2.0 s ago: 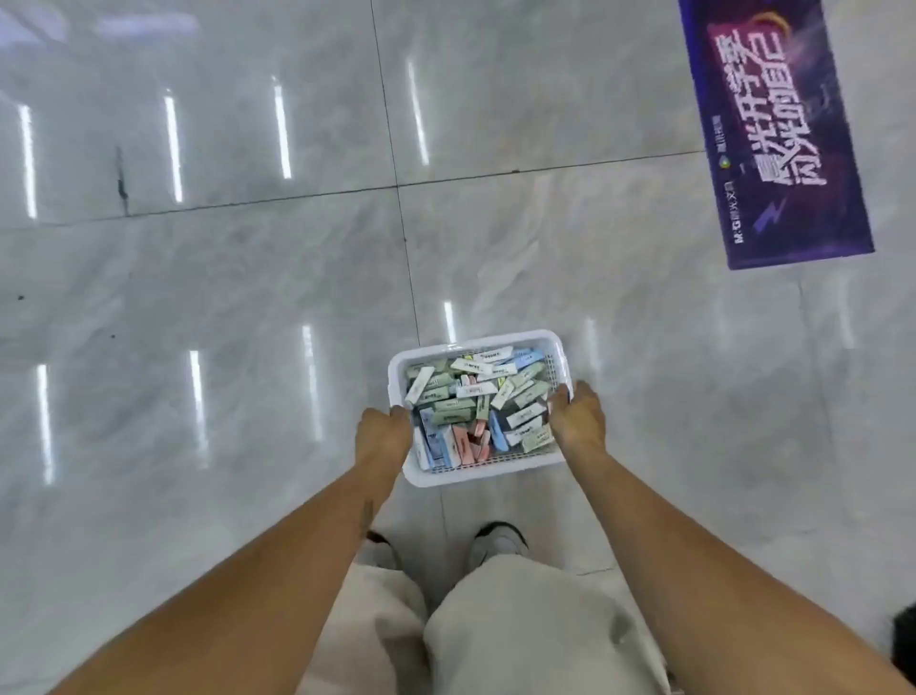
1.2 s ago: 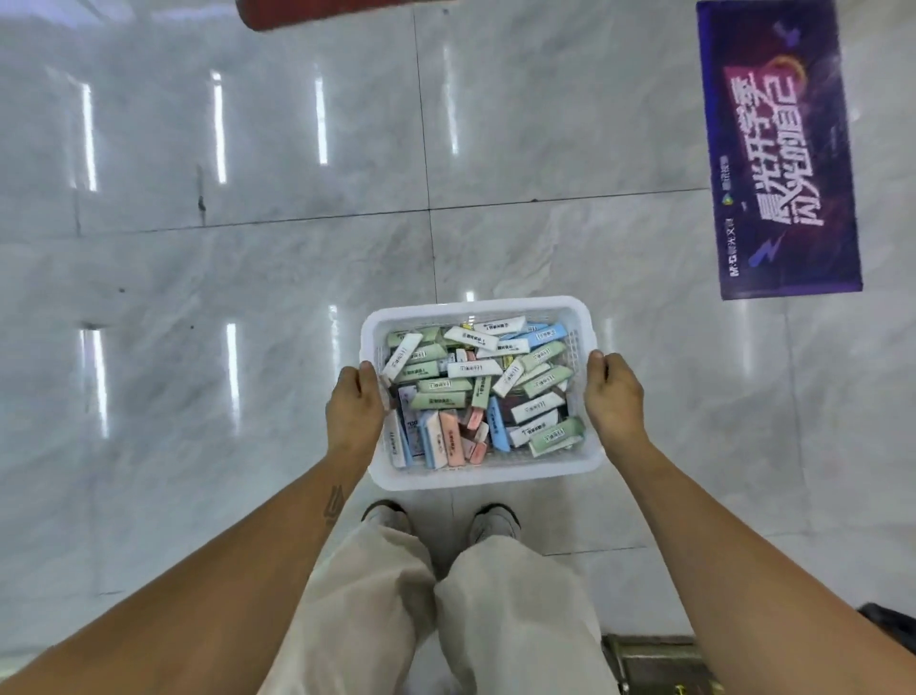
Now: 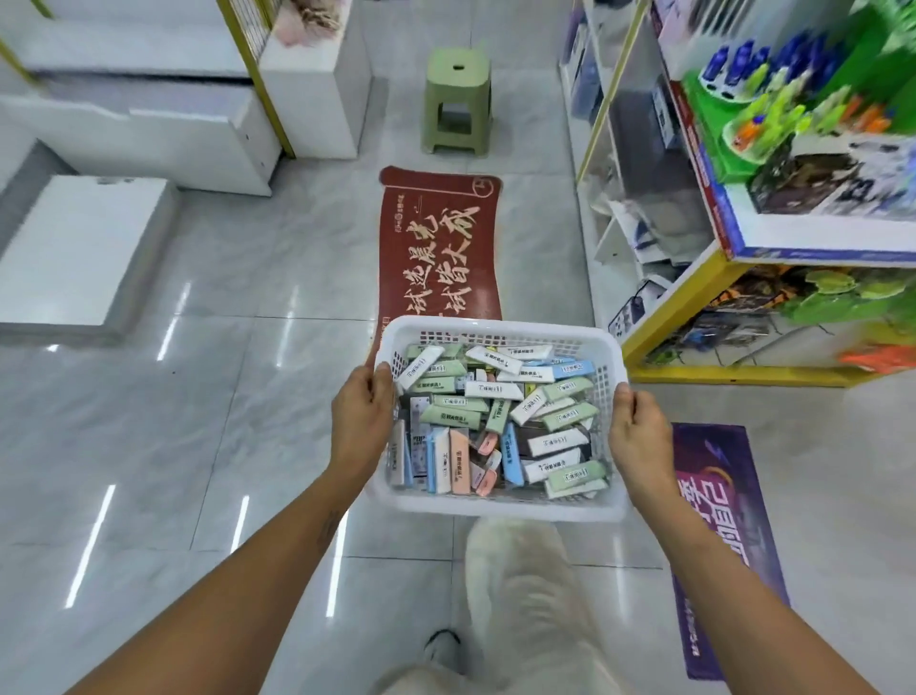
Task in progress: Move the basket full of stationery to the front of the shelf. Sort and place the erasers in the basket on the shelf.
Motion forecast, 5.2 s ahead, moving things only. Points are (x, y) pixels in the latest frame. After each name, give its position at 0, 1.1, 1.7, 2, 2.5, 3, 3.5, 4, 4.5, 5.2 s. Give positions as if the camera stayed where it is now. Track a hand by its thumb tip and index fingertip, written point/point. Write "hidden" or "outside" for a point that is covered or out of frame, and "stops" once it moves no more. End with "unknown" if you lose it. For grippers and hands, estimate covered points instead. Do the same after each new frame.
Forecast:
white plastic basket of stationery: (499, 420) outside outside outside outside outside (545, 63) (542, 56) (543, 81) (534, 104)
left hand: (382, 363)/(388, 393) outside outside outside outside outside (559, 36)/(550, 42) (547, 35)/(544, 36) (548, 61)/(546, 58) (540, 98)/(550, 100)
right hand: (624, 386)/(617, 412) outside outside outside outside (559, 10)/(548, 19) (562, 80)/(555, 92) (558, 74)/(552, 76) (553, 105)/(550, 100) (544, 117)/(552, 121)

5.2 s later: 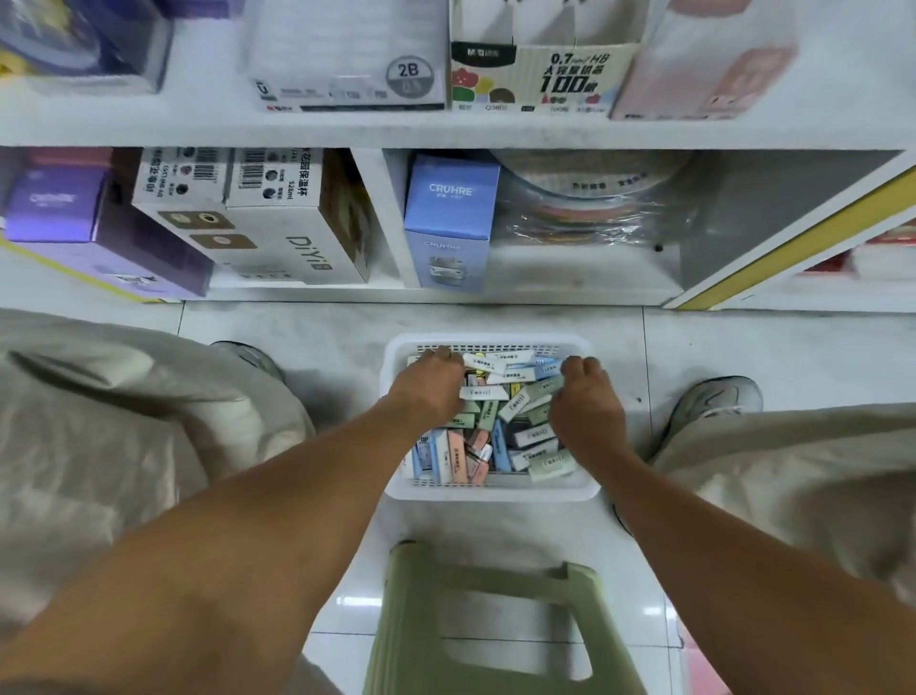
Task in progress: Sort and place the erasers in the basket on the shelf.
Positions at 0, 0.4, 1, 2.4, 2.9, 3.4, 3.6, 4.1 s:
bunch of erasers and pencil lead cases: hidden hidden hidden (488, 361) (467, 256) outside outside outside
pink-capped pencil lead case: hidden hidden hidden (517, 376) (548, 263) outside outside outside
yellow-capped pencil lead case: hidden hidden hidden (529, 309) (523, 122) outside outside outside
white-capped pencil lead case: hidden hidden hidden hidden (490, 299) outside outside (434, 15)
green eraser: hidden hidden hidden hidden (452, 248) outside outside outside
green eraser: hidden hidden hidden (445, 381) (414, 295) (326, 2) outside (341, 8)
left hand: (457, 397)/(451, 363) (478, 431)/(456, 362) (469, 446)/(480, 376) (515, 375)/(515, 338) (515, 229)/(524, 175) outside outside outside
right hand: (575, 395)/(574, 369) (543, 411)/(549, 383) (537, 416)/(548, 386) (541, 377)/(523, 351) (541, 187)/(543, 190) outside outside outside

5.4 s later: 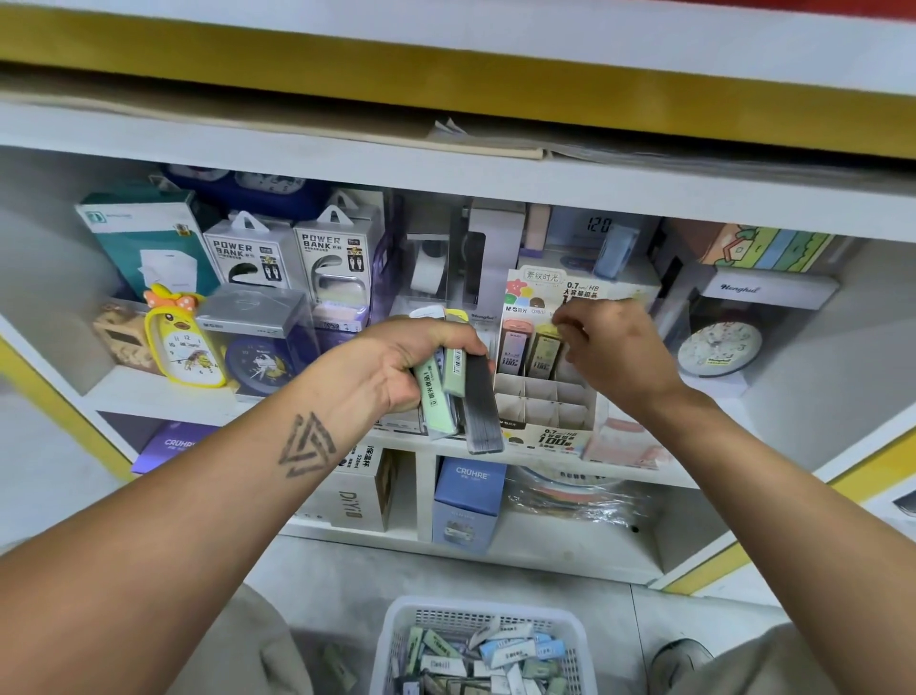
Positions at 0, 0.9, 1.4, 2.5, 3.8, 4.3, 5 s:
bunch of erasers and pencil lead cases: (458, 387) (451, 367) (462, 382) (490, 402) (476, 397) (476, 402) (357, 383)
white-capped pencil lead case: (482, 406) (511, 373) (570, 349) hidden (566, 359) stops
yellow-capped pencil lead case: hidden hidden (485, 379) (514, 395) (544, 351) hidden hidden
green eraser: (454, 371) (459, 353) (464, 366) (484, 390) (488, 380) (498, 370) (431, 355)
green eraser: (435, 397) (442, 380) (446, 392) (467, 412) (465, 409) (469, 410) (355, 388)
left hand: (481, 365)/(479, 355) (478, 336)/(476, 328) (484, 355)/(482, 343) (510, 388)/(534, 371) (522, 354)/(510, 359) (518, 312)/(530, 351) (381, 304)/(374, 331)
right hand: (572, 322)/(562, 327) (512, 371)/(509, 321) (570, 347)/(579, 329) (513, 348)/(518, 349) (546, 318)/(544, 313) (497, 380)/(497, 343) (458, 359)/(449, 344)

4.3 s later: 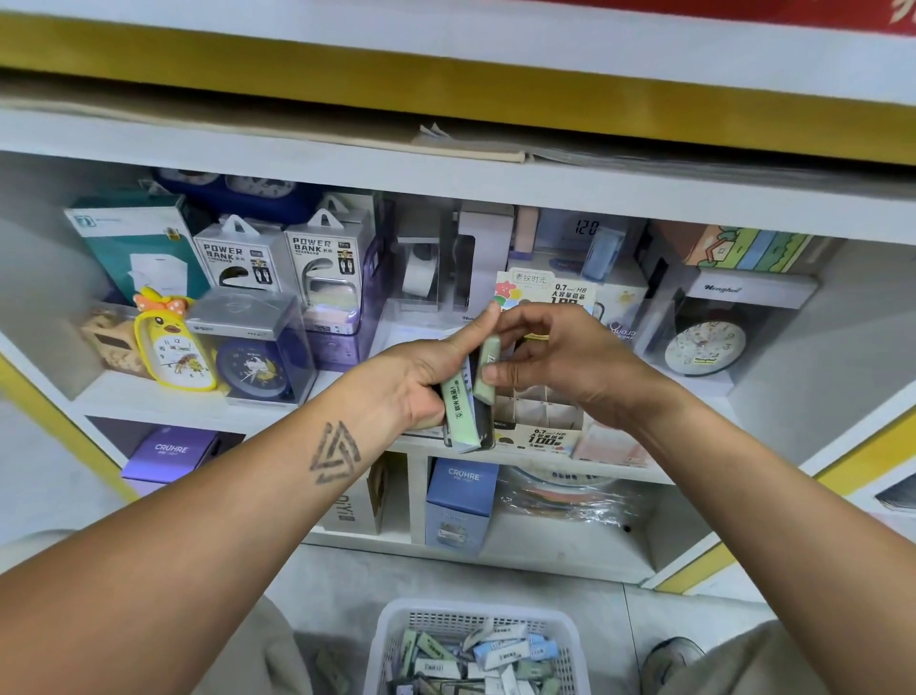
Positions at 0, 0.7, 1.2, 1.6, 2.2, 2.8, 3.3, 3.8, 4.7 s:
bunch of erasers and pencil lead cases: (467, 401) (348, 384) (318, 380) (329, 383) (355, 385) (321, 398) (329, 384) (371, 373) (337, 397)
green eraser: (488, 368) (422, 355) (379, 384) hidden hidden (364, 397) hidden hidden hidden
green eraser: (459, 408) (347, 389) (316, 387) (328, 390) (375, 367) (382, 365) hidden hidden hidden
white eraser: hidden hidden hidden hidden hidden hidden hidden (421, 333) (406, 394)
white-capped pencil lead case: hidden hidden hidden hidden (354, 389) (318, 398) (324, 385) (366, 373) (338, 394)
left hand: (506, 312)/(520, 350) (372, 305)/(365, 331) (335, 304)/(328, 329) (344, 307)/(337, 333) (365, 304)/(347, 312) (340, 369)/(338, 351) (344, 355)/(349, 342) (392, 345)/(402, 335) (343, 372)/(347, 365)
right hand: (487, 379)/(486, 342) (448, 359)/(440, 344) (391, 374)/(375, 362) (385, 397)/(372, 400) (382, 384)/(375, 361) (395, 360)/(390, 351) (395, 350)/(379, 350) (445, 351)/(439, 337) (416, 377)/(412, 367)

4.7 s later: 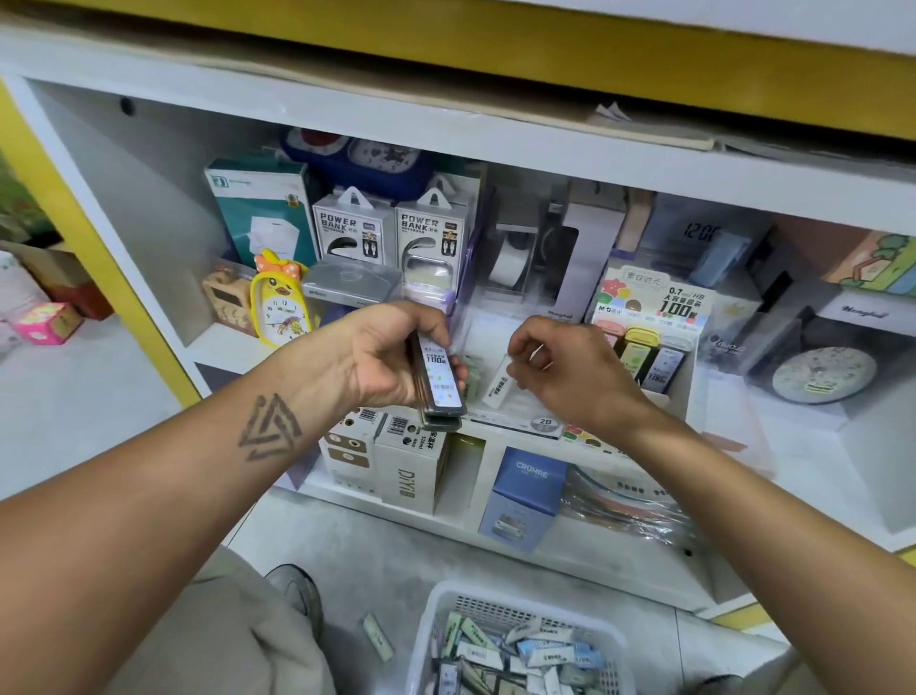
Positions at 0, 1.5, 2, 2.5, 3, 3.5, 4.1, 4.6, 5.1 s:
bunch of erasers and pencil lead cases: (438, 377) (574, 382) (601, 390) (577, 386) (538, 375) (549, 383) (576, 395) (560, 389) (563, 395)
white-capped pencil lead case: (439, 374) (683, 338) (682, 369) stops
pink-capped pencil lead case: hidden (583, 382) (628, 388) (634, 380) (640, 354) (624, 331) (623, 339) stops
yellow-capped pencil lead case: hidden hidden hidden hidden hidden hidden (593, 388) (662, 351) (651, 346)
left hand: (446, 354)/(451, 346) (583, 360)/(598, 352) (624, 382)/(626, 366) (609, 361)/(615, 359) (539, 352)/(555, 353) (560, 369)/(576, 371) (610, 371)/(618, 370) (571, 351)/(585, 361) (573, 357)/(595, 376)
right hand: (512, 367)/(511, 357) (696, 315)/(702, 299) (706, 333)/(695, 317) (651, 337)/(658, 326) (657, 328)/(653, 321) (638, 299)/(635, 296) (615, 346)/(614, 342) (681, 329)/(679, 320) (658, 314)/(655, 308)

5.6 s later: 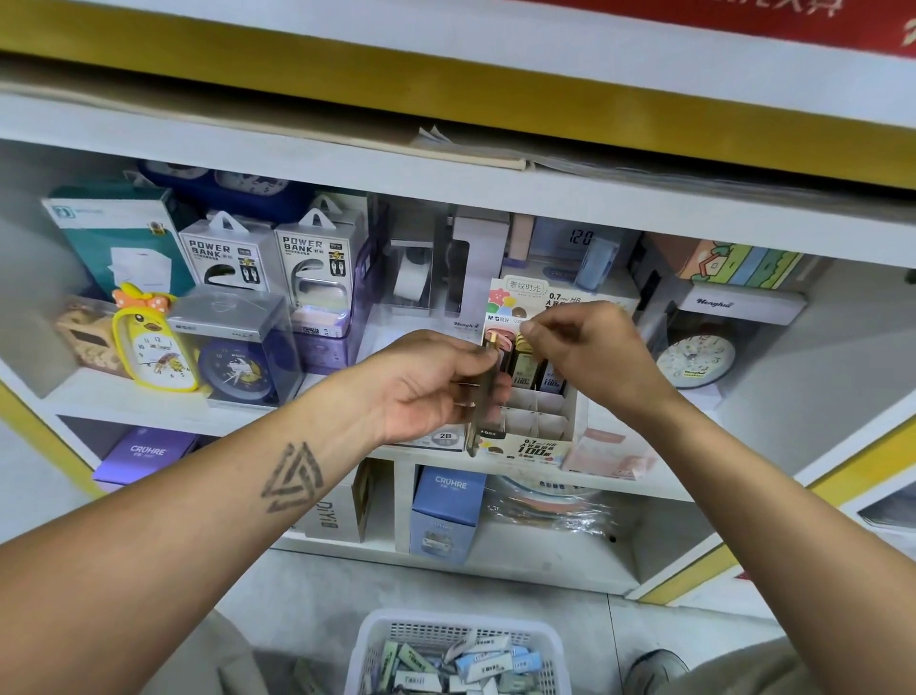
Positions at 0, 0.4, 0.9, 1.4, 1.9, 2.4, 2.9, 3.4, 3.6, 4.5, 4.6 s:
yellow-capped pencil lead case: (479, 400) (530, 374) (535, 355) (536, 359) (551, 351) hidden hidden hidden hidden hidden hidden
left hand: (495, 365)/(506, 368) (498, 358)/(514, 341) (474, 386)/(515, 325) (465, 372)/(498, 335) (326, 546)/(343, 542) (303, 679)/(310, 673) (315, 677)/(313, 656) (345, 647)/(346, 617) (381, 693)/(375, 681) outside outside
right hand: (523, 327)/(525, 345) (554, 338)/(555, 329) (553, 336)/(557, 326) (554, 349)/(532, 340) (411, 611)/(399, 609) (388, 685)/(398, 673) outside outside outside outside outside

